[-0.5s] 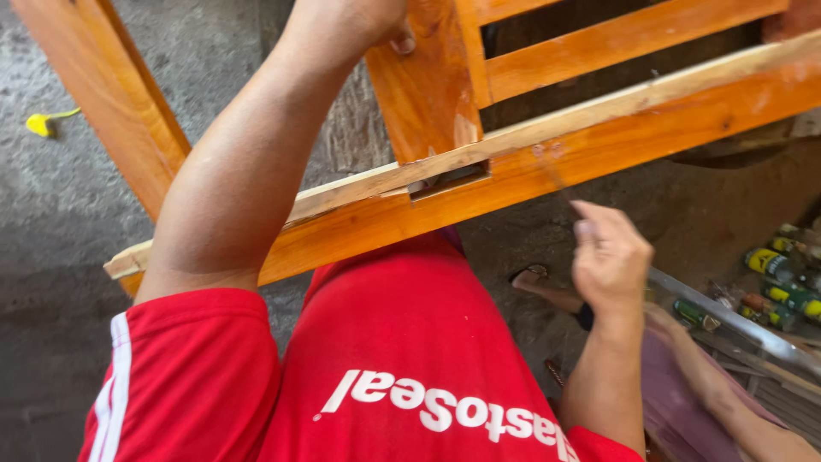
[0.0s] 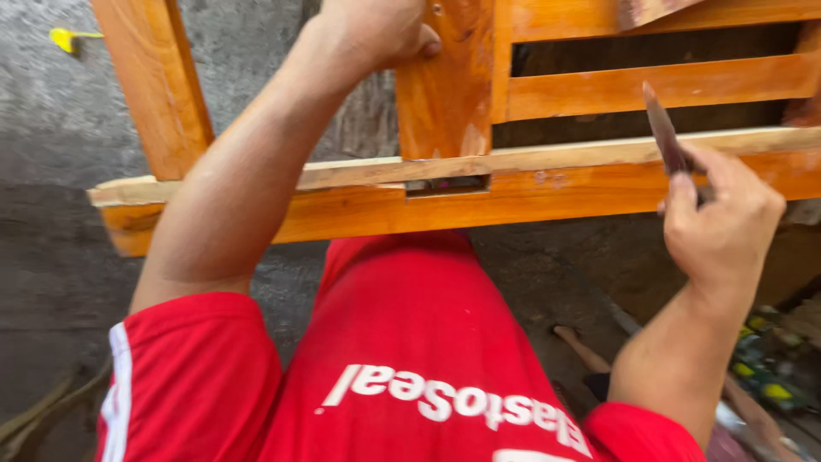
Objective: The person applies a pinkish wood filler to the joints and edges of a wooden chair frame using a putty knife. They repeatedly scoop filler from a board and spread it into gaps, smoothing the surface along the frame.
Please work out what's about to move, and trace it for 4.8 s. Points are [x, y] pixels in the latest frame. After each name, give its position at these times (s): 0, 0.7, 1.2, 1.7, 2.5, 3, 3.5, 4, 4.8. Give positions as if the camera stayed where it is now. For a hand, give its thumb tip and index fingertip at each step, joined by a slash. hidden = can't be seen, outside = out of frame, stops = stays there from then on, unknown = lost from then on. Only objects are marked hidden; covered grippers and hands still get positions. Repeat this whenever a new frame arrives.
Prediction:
metal putty knife: [668, 141] outside [701, 87] [618, 232] outside outside outside outside outside
left hand: [426, 50]/[402, 29] [417, 70]/outside [399, 40]/outside [424, 80]/outside [510, 120]/outside [484, 96]/outside [484, 95]/[466, 17] [650, 97]/[609, 1] [634, 63]/[573, 5]
right hand: [678, 176]/[676, 147] outside [706, 120]/[702, 95] [622, 250]/[623, 230] outside outside outside outside outside

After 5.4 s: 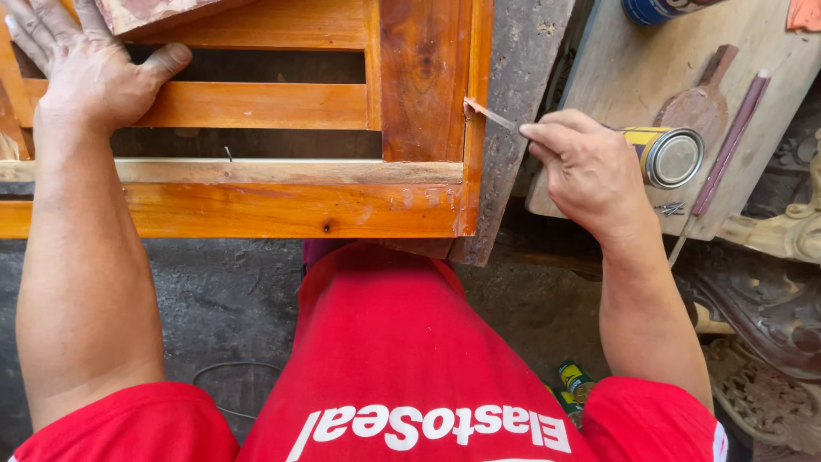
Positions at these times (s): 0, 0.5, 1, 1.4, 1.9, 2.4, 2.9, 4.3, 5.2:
metal putty knife: [504, 123] [510, 127] [523, 152] outside outside outside outside [464, 156] [469, 183]
right hand: [539, 146]/[533, 130] [529, 152]/[525, 131] [537, 138]/[524, 123] outside outside outside outside [468, 208]/[473, 176] [484, 231]/[484, 198]

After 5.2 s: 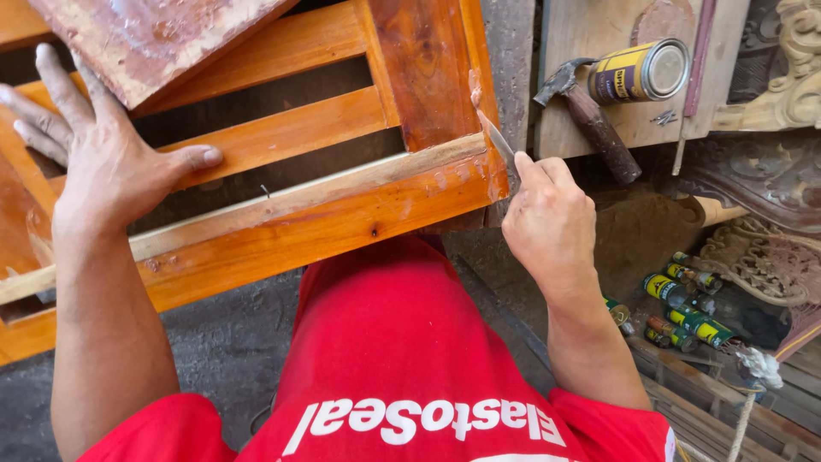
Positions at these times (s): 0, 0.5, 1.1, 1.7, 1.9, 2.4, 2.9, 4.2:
metal putty knife: [503, 149] [498, 146] [504, 157] [522, 127] [520, 133] [527, 105] [515, 100] [524, 84]
left hand: [221, 157]/[65, 53] [220, 162]/[66, 53] [219, 159]/[63, 49] [222, 162]/[69, 66] [216, 156]/[79, 59] [217, 153]/[86, 57] [217, 155]/[79, 54] [224, 164]/[72, 48]
right hand: [530, 188]/[521, 158] [521, 187]/[512, 155] [536, 186]/[523, 161] [548, 156]/[541, 136] [550, 149]/[543, 132] [555, 125]/[544, 110] [546, 136]/[539, 114] [549, 115]/[538, 92]

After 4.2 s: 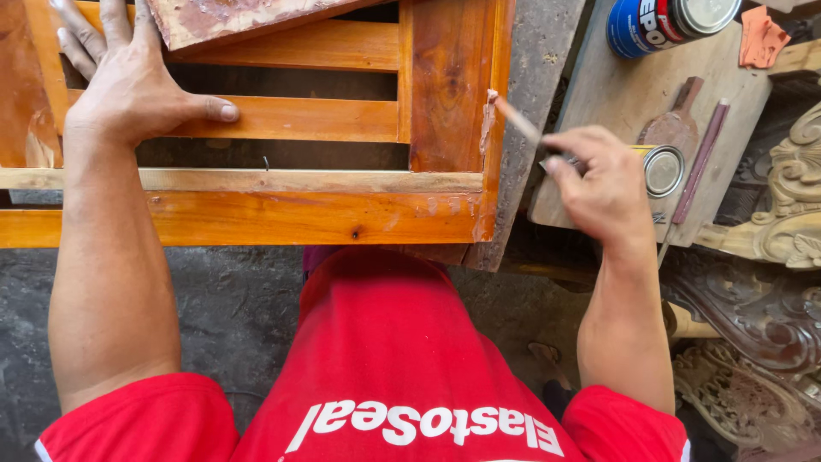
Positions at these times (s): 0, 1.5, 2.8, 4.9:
metal putty knife: [527, 130] [519, 178] [526, 184] [531, 161]
right hand: [543, 163]/[538, 141] [547, 199]/[538, 179] [558, 193]/[545, 176] [563, 180]/[549, 166]

